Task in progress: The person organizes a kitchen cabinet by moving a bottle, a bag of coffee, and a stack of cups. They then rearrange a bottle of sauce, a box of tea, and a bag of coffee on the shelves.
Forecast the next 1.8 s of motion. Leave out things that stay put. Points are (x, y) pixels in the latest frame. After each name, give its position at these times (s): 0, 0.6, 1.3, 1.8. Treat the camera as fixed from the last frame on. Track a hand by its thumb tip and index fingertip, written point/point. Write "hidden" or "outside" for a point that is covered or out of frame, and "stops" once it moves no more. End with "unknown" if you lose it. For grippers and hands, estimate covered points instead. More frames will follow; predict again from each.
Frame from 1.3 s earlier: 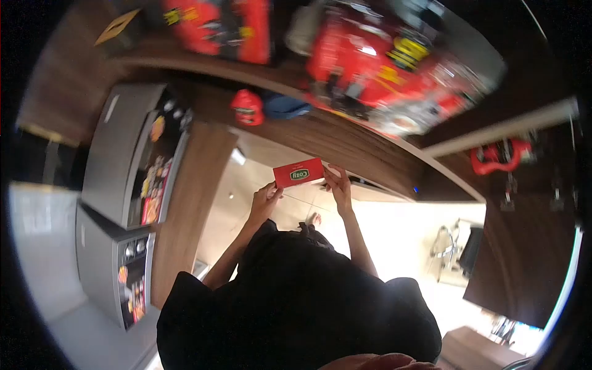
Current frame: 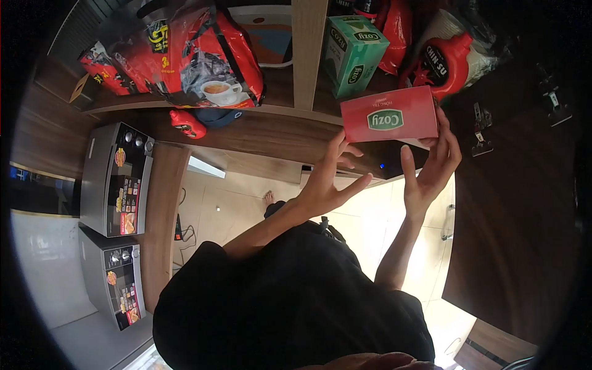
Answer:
red Cozy tea box: (388, 115) (381, 78) (361, 75) (379, 82)
left hand: (370, 180)/(352, 127) (362, 157)/(353, 118) (355, 152)/(345, 110) (355, 160)/(345, 117)
right hand: (402, 145)/(444, 125) (368, 105)/(414, 84) (352, 107)/(388, 78) (351, 118)/(398, 104)

